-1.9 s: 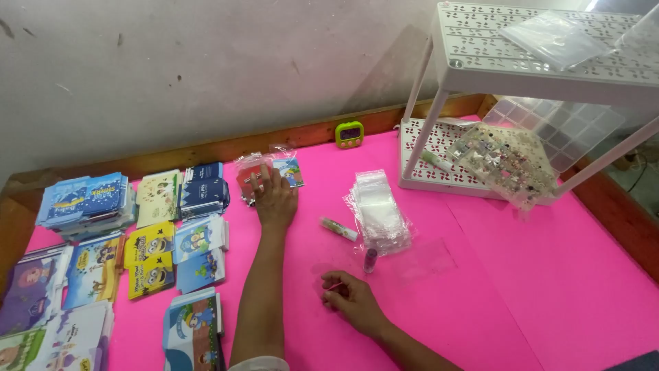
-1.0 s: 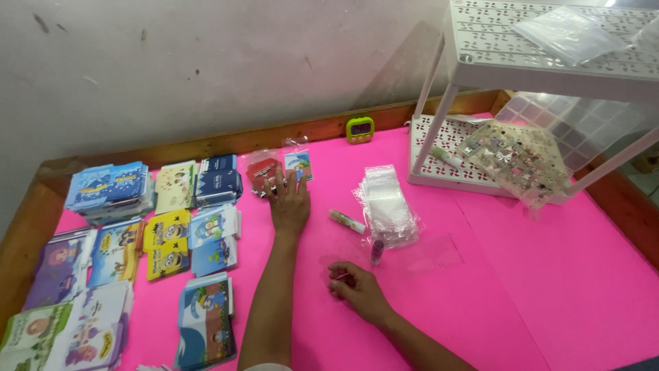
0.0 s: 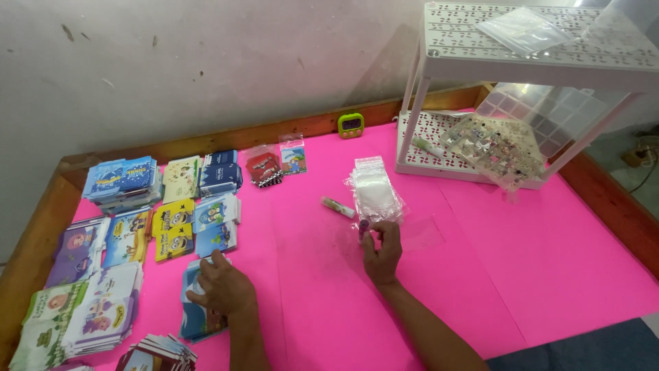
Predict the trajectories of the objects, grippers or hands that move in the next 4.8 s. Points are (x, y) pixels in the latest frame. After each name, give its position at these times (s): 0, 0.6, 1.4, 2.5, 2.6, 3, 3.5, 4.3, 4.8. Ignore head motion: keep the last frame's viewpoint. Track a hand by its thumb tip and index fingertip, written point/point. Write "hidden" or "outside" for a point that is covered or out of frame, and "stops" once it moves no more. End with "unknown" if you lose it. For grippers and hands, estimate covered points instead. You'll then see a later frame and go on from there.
purple glue stick: (364, 230) (366, 229) (360, 227) (332, 239) (325, 243) (317, 242) (302, 240) (324, 231) (334, 233)
blue cartoon paper envelope with white inside: (203, 299) (205, 298) (304, 272) (314, 274) stops
left hand: (226, 266)/(217, 255) (235, 269)/(222, 267) (293, 244)/(284, 220) (308, 262)/(295, 218) stops
right hand: (368, 232)/(372, 229) (364, 234)/(374, 219) (353, 236)/(364, 219) (330, 246)/(335, 230) (322, 250)/(328, 233) (311, 250)/(316, 232) (300, 249)/(297, 229) (323, 240)/(321, 222) (332, 240)/(330, 225)

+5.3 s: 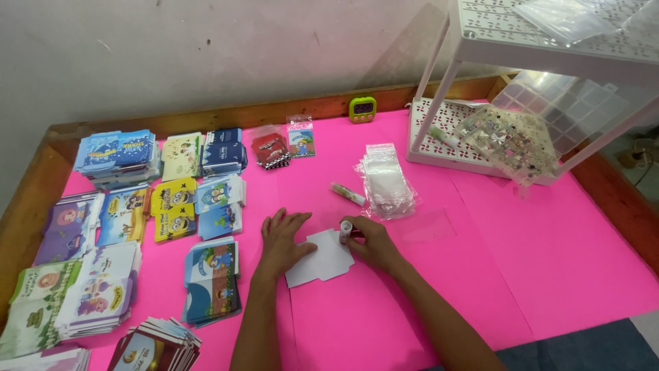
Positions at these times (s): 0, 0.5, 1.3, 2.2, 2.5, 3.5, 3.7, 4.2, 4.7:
purple glue stick: (345, 232) (351, 248) (366, 246) (364, 221) stops
left hand: (316, 247)/(311, 215) (316, 248)/(316, 228) (318, 246)/(317, 232) (317, 246)/(314, 234) (318, 246)/(316, 237) (315, 242)/(323, 236) (315, 241)/(326, 236) stops
right hand: (346, 239)/(342, 222) (349, 256)/(347, 238) (374, 257)/(368, 241) (363, 230)/(382, 205) (341, 257)/(341, 249) (332, 264)/(326, 245) (333, 263)/(329, 244) (361, 258)/(357, 247) (354, 251)/(357, 244)

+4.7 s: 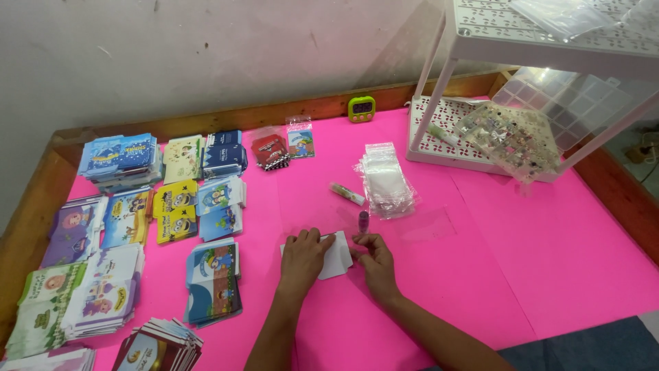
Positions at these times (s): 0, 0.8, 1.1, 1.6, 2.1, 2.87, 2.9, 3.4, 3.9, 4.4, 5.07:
left hand: (320, 248)/(330, 234) (320, 249)/(330, 234) (319, 249)/(329, 237) (321, 247)/(329, 235) (321, 248)/(331, 233) (308, 244)/(318, 229) (305, 244)/(313, 227) (284, 223)/(283, 232) (291, 225)/(303, 225) (318, 244)/(315, 230) (319, 263)/(317, 222)
right hand: (355, 252)/(357, 244) (349, 270)/(354, 237) (347, 272)/(349, 240) (347, 264)/(338, 237) (351, 271)/(337, 250) (347, 259)/(341, 255) (348, 259)/(342, 256) (347, 262)/(326, 240) (347, 261)/(328, 233) (349, 259)/(340, 228) (335, 262)/(333, 250)

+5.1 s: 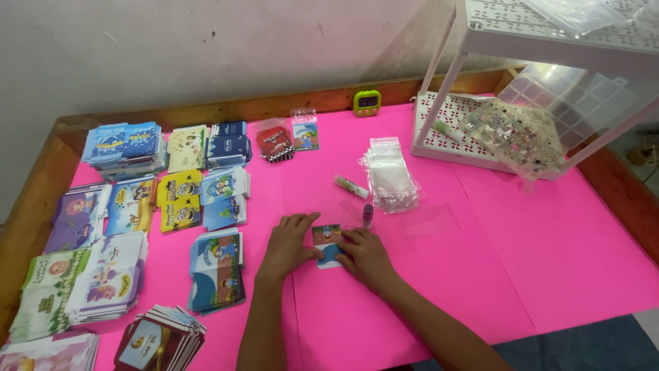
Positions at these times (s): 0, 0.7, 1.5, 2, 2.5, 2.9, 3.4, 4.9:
blue cartoon paper envelope with white inside: (328, 246) (328, 246) (329, 248) (315, 207) (325, 219) stops
clear plastic sleeve: hidden hidden hidden hidden hidden (390, 176) (393, 178) (404, 183)
left hand: (321, 255)/(320, 214) (313, 231)/(312, 218) (321, 234)/(315, 229) (301, 214)/(305, 215) (318, 229)/(324, 222) stops
right hand: (337, 255)/(336, 243) (337, 256)/(337, 244) (336, 256)/(336, 241) (338, 254)/(339, 253) (393, 200)/(395, 182) (380, 208)/(386, 193) (405, 195)/(405, 191) (421, 187)/(425, 185)

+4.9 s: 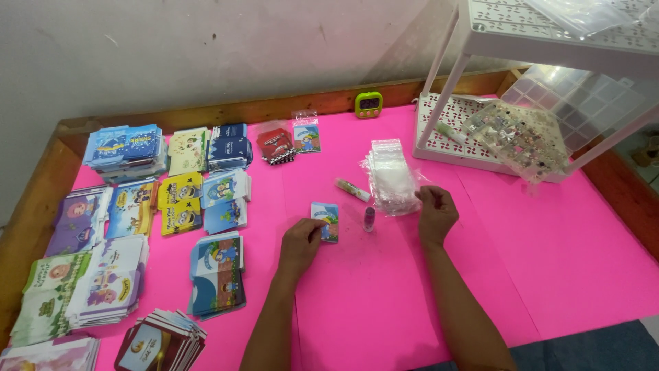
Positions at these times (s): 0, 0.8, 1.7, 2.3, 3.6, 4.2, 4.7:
blue cartoon paper envelope with white inside: (324, 223) (326, 219) (318, 214) (323, 217) (318, 230) (320, 238) (314, 225)
clear plastic sleeve: (406, 185) (340, 276) (333, 272) (336, 267) (352, 271) (348, 275) (348, 276)
left hand: (318, 232)/(326, 226) (315, 232)/(305, 204) (325, 230)/(323, 218) (329, 235)/(326, 224) (315, 226)/(310, 214) (320, 235)/(318, 221) (310, 222)/(304, 207)
right hand: (423, 189)/(427, 187) (339, 267)/(338, 262) (330, 258)/(332, 251) (336, 250)/(342, 235) (335, 251)/(338, 238) (337, 247)/(342, 239) (337, 247)/(338, 244)

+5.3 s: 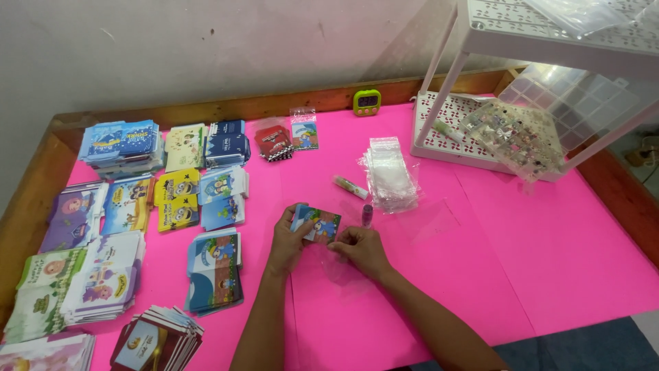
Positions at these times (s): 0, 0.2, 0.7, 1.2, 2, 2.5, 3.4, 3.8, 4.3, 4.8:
blue cartoon paper envelope with white inside: (316, 224) (319, 228) (322, 240) (330, 237) (338, 246) (340, 246) (341, 254) (340, 254) (340, 259) (343, 261)
clear plastic sleeve: (345, 268) (345, 267) (347, 270) (344, 266) (345, 261) (343, 256) (341, 254) (339, 249) (338, 252) (341, 256)
left hand: (311, 221)/(304, 205) (317, 226)/(311, 206) (323, 236)/(323, 214) (320, 230)/(322, 215) (322, 227)/(328, 225) (330, 234)/(329, 221) (327, 232)/(329, 231) (328, 234)/(328, 230) (330, 234)/(333, 231) (334, 240)/(335, 235)
right hand: (331, 248)/(337, 248) (334, 247)/(339, 245) (334, 248)/(336, 241) (333, 241)/(341, 234) (333, 245)/(337, 248) (341, 239)/(339, 238) (338, 246)/(339, 249) stops

